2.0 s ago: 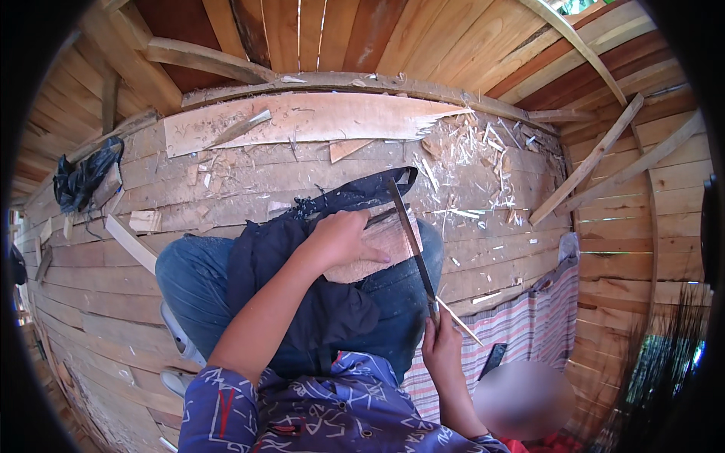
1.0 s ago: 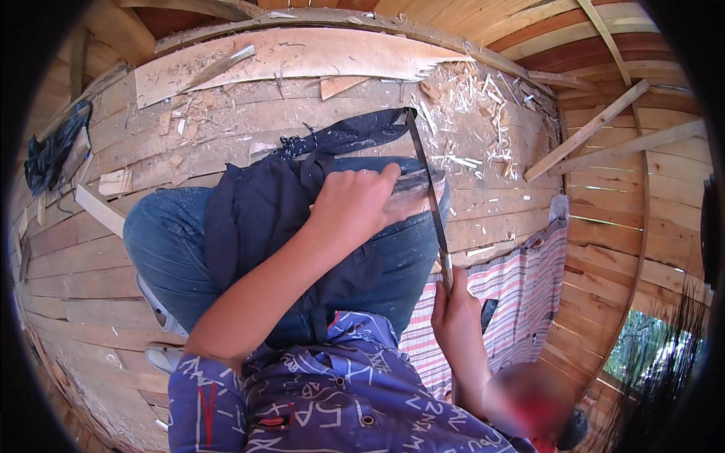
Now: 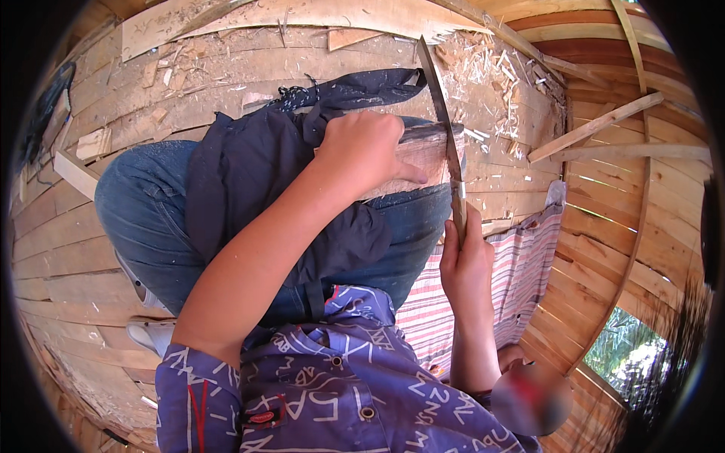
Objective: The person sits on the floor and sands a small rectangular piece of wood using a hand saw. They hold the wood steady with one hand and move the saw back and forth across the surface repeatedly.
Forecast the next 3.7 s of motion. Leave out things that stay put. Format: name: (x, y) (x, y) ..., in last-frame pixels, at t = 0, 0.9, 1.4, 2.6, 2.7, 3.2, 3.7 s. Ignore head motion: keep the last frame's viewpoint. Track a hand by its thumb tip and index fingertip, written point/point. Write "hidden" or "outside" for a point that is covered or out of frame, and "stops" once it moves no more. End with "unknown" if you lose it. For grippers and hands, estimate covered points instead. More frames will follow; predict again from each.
small rectangular wood block: (399, 159) (389, 153) (389, 154) (391, 152) (383, 150) (387, 153) (428, 150)
hand saw with wooden handle: (450, 142) (470, 221) (466, 222) (478, 197) (467, 210) (469, 220) (465, 146)
left hand: (419, 181)/(386, 138) (417, 170)/(376, 118) (415, 167)/(375, 108) (415, 170)/(379, 117) (413, 165)/(378, 119) (415, 167)/(378, 106) (424, 175)/(411, 137)
right hand: (450, 225)/(460, 204) (460, 297)/(462, 290) (462, 298)/(468, 288) (469, 281)/(473, 281) (463, 290)/(467, 291) (466, 302)/(474, 301) (469, 215)/(478, 214)

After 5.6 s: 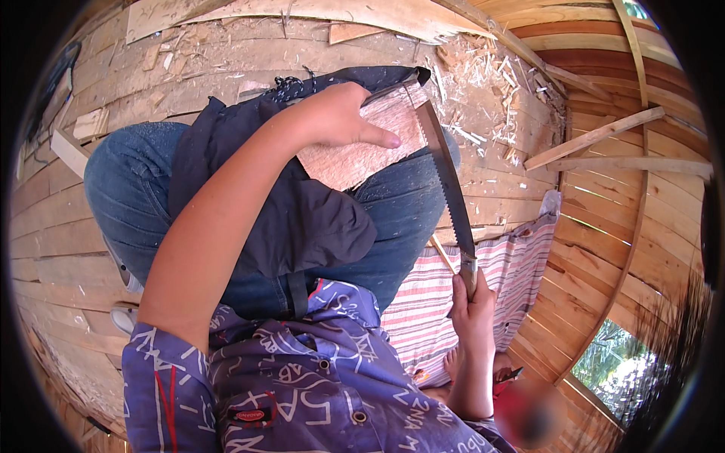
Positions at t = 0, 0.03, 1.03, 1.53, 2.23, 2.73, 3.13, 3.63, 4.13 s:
small rectangular wood block: (367, 138) (367, 139) (392, 137) (386, 151) (369, 139) (364, 134) (370, 137) (386, 129) (388, 128)
hand saw with wooden handle: (455, 204) (455, 204) (479, 191) (433, 109) (516, 148) (451, 208) (460, 208) (484, 205) (495, 203)
left hand: (387, 143)/(365, 113) (391, 145)/(367, 115) (401, 150)/(379, 101) (400, 164)/(381, 122) (399, 140)/(380, 119) (399, 140)/(375, 109) (395, 142)/(372, 103) (401, 140)/(379, 84) (402, 141)/(384, 83)
right hand: (454, 278)/(460, 285) (455, 280)/(461, 286) (484, 257)/(493, 248) (443, 181)/(451, 180) (469, 210)/(465, 208) (453, 279)/(451, 285) (460, 281)/(460, 286) (494, 282)/(498, 291) (504, 284)/(508, 289)

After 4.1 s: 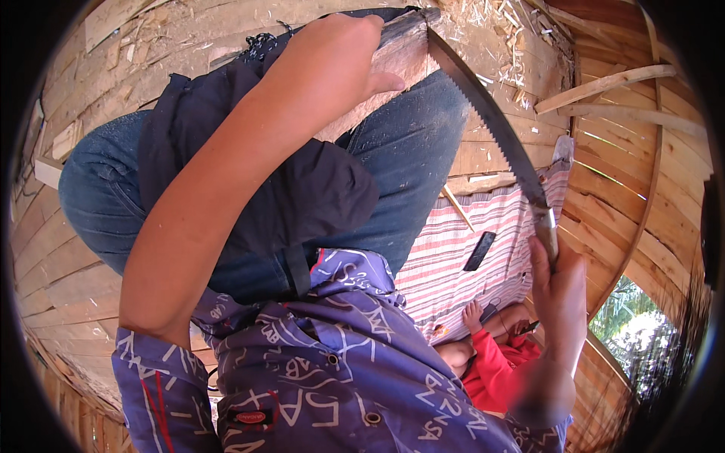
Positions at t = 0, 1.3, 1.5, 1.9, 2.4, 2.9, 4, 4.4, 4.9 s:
small rectangular wood block: (379, 70) (393, 86) (369, 84) (395, 83) (377, 89) (410, 70) (400, 72) stops
hand saw with wooden handle: (513, 149) (501, 121) (476, 103) (470, 124) (445, 107) (472, 84) (474, 117) (480, 119) (484, 138)
left hand: (398, 83)/(368, 22) (401, 98)/(370, 31) (385, 99)/(346, 40) (397, 110)/(369, 54) (388, 107)/(350, 65) (418, 121)/(390, 29) (423, 96)/(367, 36) (424, 98)/(374, 33) (424, 94)/(368, 37)
right hand: (528, 243)/(532, 248) (513, 211)/(519, 211) (498, 192)/(500, 198) (482, 208)/(490, 219) (457, 185)/(468, 196) (485, 166)/(486, 166) (473, 190)/(478, 188) (479, 186)/(486, 182) (477, 218)/(481, 217)

